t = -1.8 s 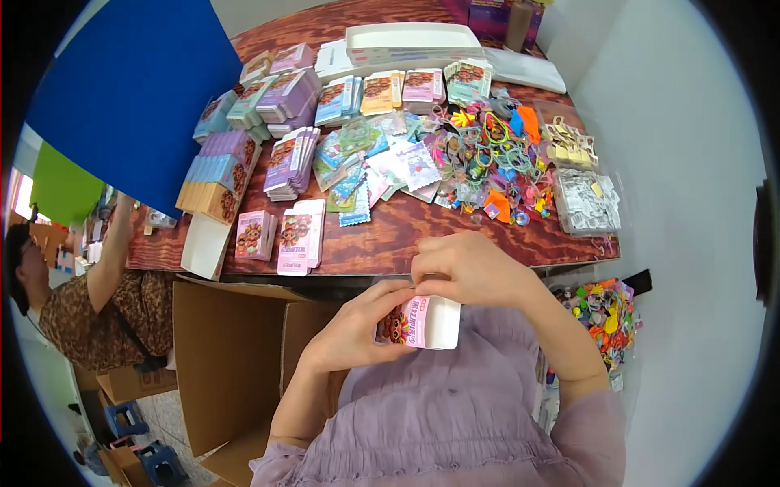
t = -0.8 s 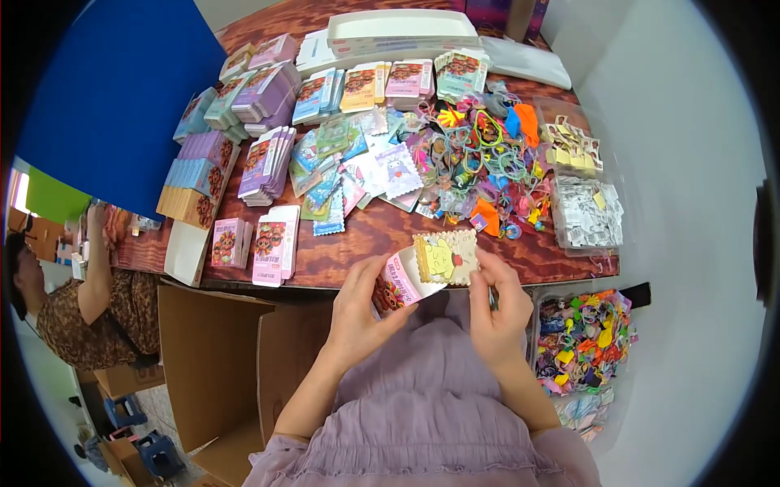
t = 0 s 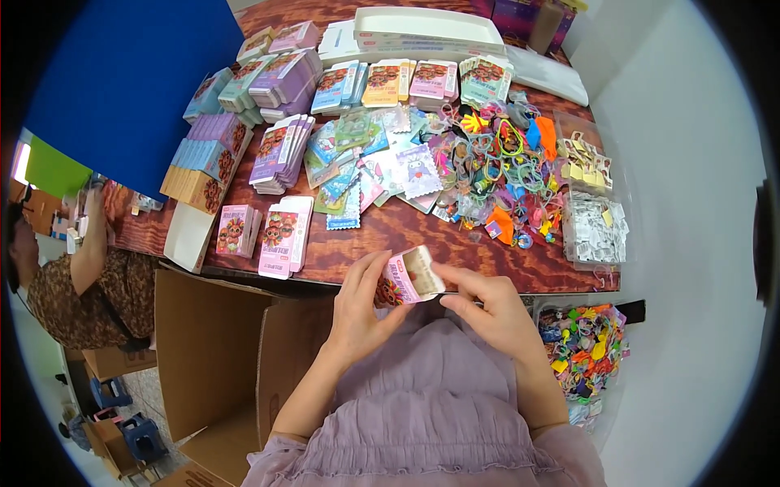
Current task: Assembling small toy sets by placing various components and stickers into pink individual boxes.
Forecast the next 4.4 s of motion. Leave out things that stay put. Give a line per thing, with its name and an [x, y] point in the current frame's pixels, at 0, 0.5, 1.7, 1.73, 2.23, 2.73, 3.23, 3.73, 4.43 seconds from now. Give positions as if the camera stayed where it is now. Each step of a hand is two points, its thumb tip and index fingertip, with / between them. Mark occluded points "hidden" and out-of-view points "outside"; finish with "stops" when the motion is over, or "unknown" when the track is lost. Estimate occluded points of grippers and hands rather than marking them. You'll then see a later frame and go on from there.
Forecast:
pink toy box: [405, 279] [426, 283] [396, 249] [395, 249] [418, 259] [422, 260] [407, 259] [415, 259] [578, 293]
small yellow-backed sticker: [607, 217] [607, 217] [607, 217] [607, 217] [610, 216] [606, 211] [609, 231] [597, 233] [587, 260]
left hand: [407, 306]/[389, 254] [418, 309]/[407, 258] [398, 284]/[379, 230] [397, 286]/[378, 231] [417, 298]/[406, 237] [425, 295]/[415, 236] [411, 288]/[400, 231] [422, 286]/[409, 230] [555, 326]/[588, 266]
right hand: [448, 302]/[440, 265] [464, 291]/[457, 276] [519, 248]/[514, 243] [524, 244]/[520, 240] [604, 227]/[603, 225] [612, 226]/[611, 222] [610, 229]/[611, 236] [613, 232]/[614, 230] [610, 252]/[606, 249]

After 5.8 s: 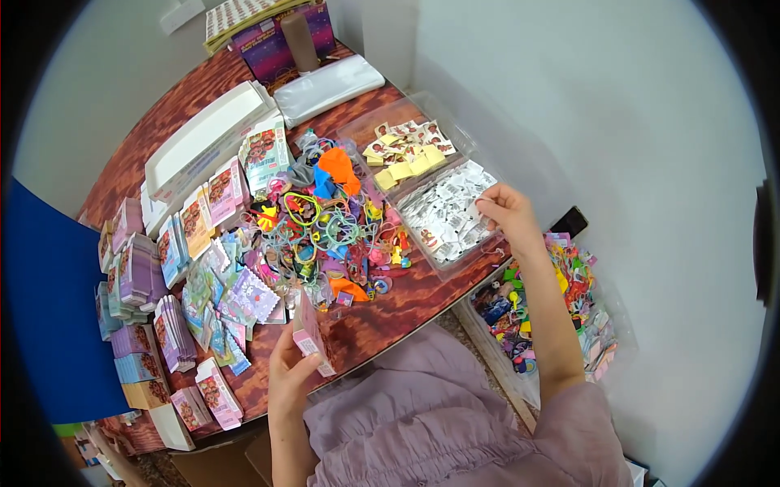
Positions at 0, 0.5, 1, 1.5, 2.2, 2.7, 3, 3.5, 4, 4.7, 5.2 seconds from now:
pink toy box: [311, 335] [312, 340] [314, 353] [303, 370] [307, 361] [305, 376] [325, 389] [334, 384] [333, 393] [339, 395] [328, 404]
small white square sticker: hidden hidden [475, 215] [486, 200] [427, 259] [365, 317] stops
left hand: [322, 358]/[305, 313] [324, 363]/[306, 319] [333, 376]/[306, 328] [323, 389]/[292, 345] [337, 370]/[291, 343] [344, 376]/[293, 353] [344, 392]/[298, 353] [345, 390]/[314, 355] [344, 391]/[308, 362] [349, 393]/[321, 359] [328, 395]/[311, 370]
right hand: [477, 204]/[479, 202] [464, 226]/[464, 218] [470, 221]/[473, 217] [481, 206]/[485, 204] [309, 364]/[303, 360] [328, 371]/[316, 351] [345, 353]/[337, 332] [352, 371]/[343, 349] [348, 371]/[338, 366] [361, 371]/[349, 366] [354, 374]/[338, 366]

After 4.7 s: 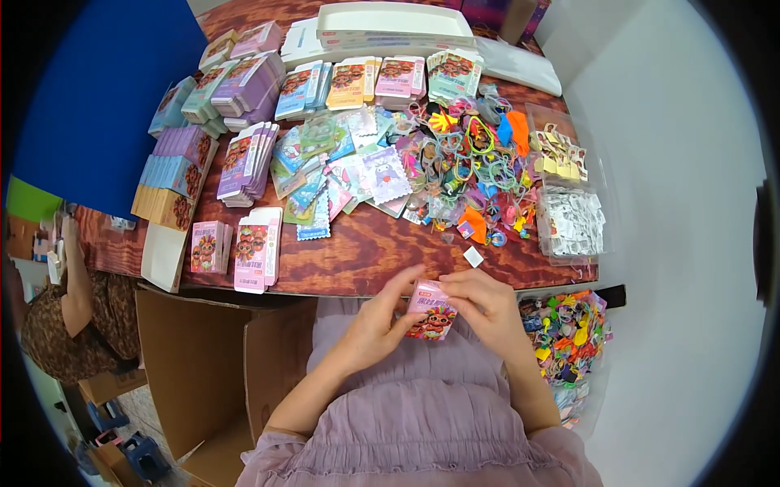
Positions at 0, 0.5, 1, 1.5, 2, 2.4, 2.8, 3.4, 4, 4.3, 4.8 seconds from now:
pink toy box: [430, 310] [406, 314] [205, 239] stops
pink toy box: [252, 252] [252, 252] [252, 252] [265, 239] [282, 242] [404, 298] [391, 302] [407, 298] [413, 305] [408, 308] [406, 311]
left hand: [422, 316]/[418, 270] [399, 308]/[398, 275] [191, 239]/[174, 221] [287, 256]/[246, 229] [304, 268]/[262, 233] [398, 328]/[394, 283] [408, 324]/[415, 290] [381, 290]/[398, 277] [392, 311]/[396, 282] [391, 314]/[378, 272] [390, 314]/[384, 269]
right hand: [453, 300]/[447, 289] [436, 300]/[426, 286] [444, 269]/[436, 264] [445, 267]/[436, 262] [437, 274]/[430, 267] [431, 287]/[424, 261] [413, 291]/[408, 273] [428, 275]/[425, 251] [427, 283]/[427, 277] [421, 295]/[417, 286] [425, 300]/[419, 288]

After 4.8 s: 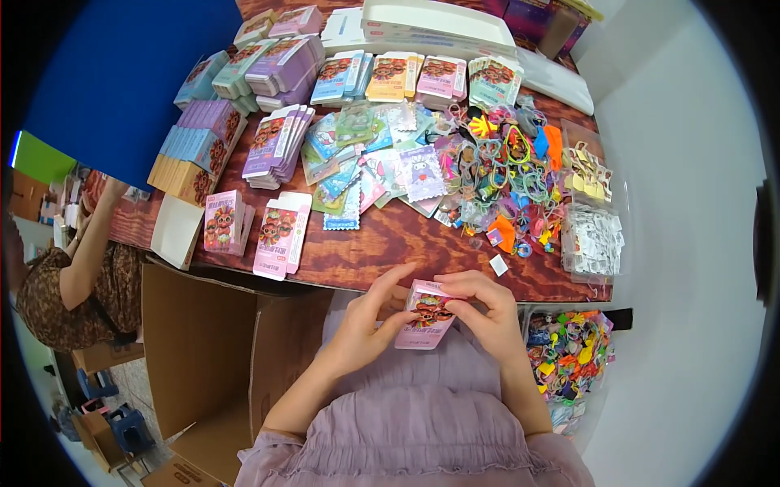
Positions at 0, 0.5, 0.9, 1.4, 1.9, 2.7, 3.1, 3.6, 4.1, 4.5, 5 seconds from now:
pink toy box: [428, 314] [408, 269] [372, 266] [378, 269] [379, 276] [397, 282] [406, 291] [410, 295] [405, 291] [419, 291] [405, 283]
purple cartoon packet: [422, 173] [422, 173] [409, 170] [423, 167] [441, 180] hidden hidden hidden hidden hidden hidden
left hand: [411, 316]/[409, 269] [407, 301]/[381, 239] [398, 301]/[364, 245] [396, 301]/[363, 246] [389, 303]/[361, 252] [401, 307]/[380, 255] [416, 320]/[401, 264] [417, 325]/[406, 268] [416, 322]/[401, 264] [425, 323]/[415, 265] [412, 314]/[400, 256]
right hand: [448, 304]/[444, 292] [443, 255]/[438, 231] [417, 184]/[412, 145] [422, 189]/[451, 154] [466, 190]/[464, 192] [559, 448]/[596, 436] unknown

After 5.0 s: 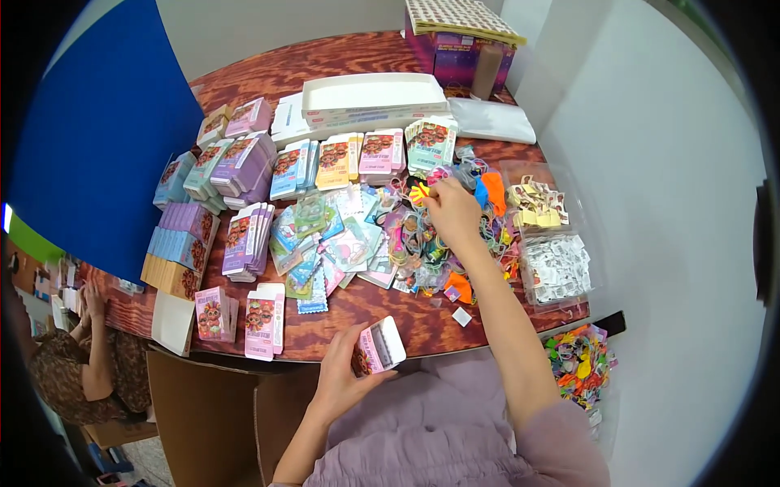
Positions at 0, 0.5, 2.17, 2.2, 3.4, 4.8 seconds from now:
pink toy box: [378, 348] [388, 337] [393, 318] [392, 321] [367, 334] [413, 349]
light blue loop toy: hidden hidden [434, 278] [432, 277] [438, 277] [447, 320]
red plastic toy: hidden hidden [422, 266] [418, 270] hidden [443, 281]
left hand: [389, 374]/[368, 326] [401, 373]/[383, 313] [398, 343]/[400, 298] [396, 347]/[400, 301] [373, 351]/[352, 314] [413, 393]/[428, 324]
right hand: [431, 196]/[434, 193] [444, 208]/[443, 207] [432, 275]/[427, 261] [436, 272]/[432, 258] [382, 346]/[392, 336] [467, 318]/[459, 316]

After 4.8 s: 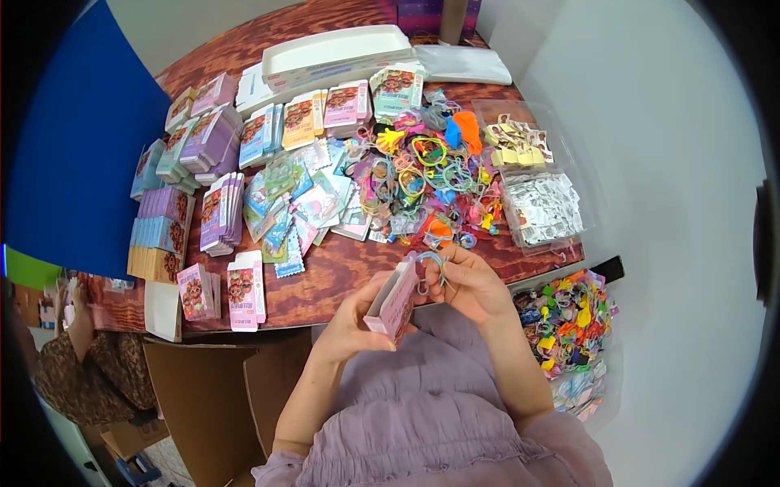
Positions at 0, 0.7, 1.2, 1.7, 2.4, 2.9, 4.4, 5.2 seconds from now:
pink toy box: [392, 301] [397, 334] [401, 375] [390, 348] [404, 360] [384, 315] [365, 302] [367, 279]
light blue loop toy: [429, 268] [429, 312] [418, 336] [402, 318] [407, 316] [410, 318] hidden hidden
left hand: [395, 349]/[408, 273] [395, 385]/[414, 317] [396, 415]/[409, 354] [384, 394]/[390, 325] [409, 386]/[403, 326] [380, 334]/[364, 292] [374, 320]/[345, 287] [391, 296]/[350, 257]
right hand: [449, 264]/[441, 262] [440, 312]/[422, 307] [433, 309]/[429, 316] [493, 338]/[492, 331] [405, 327]/[392, 312] [408, 320]/[405, 309] [378, 313]/[375, 302] [535, 233]/[534, 232]

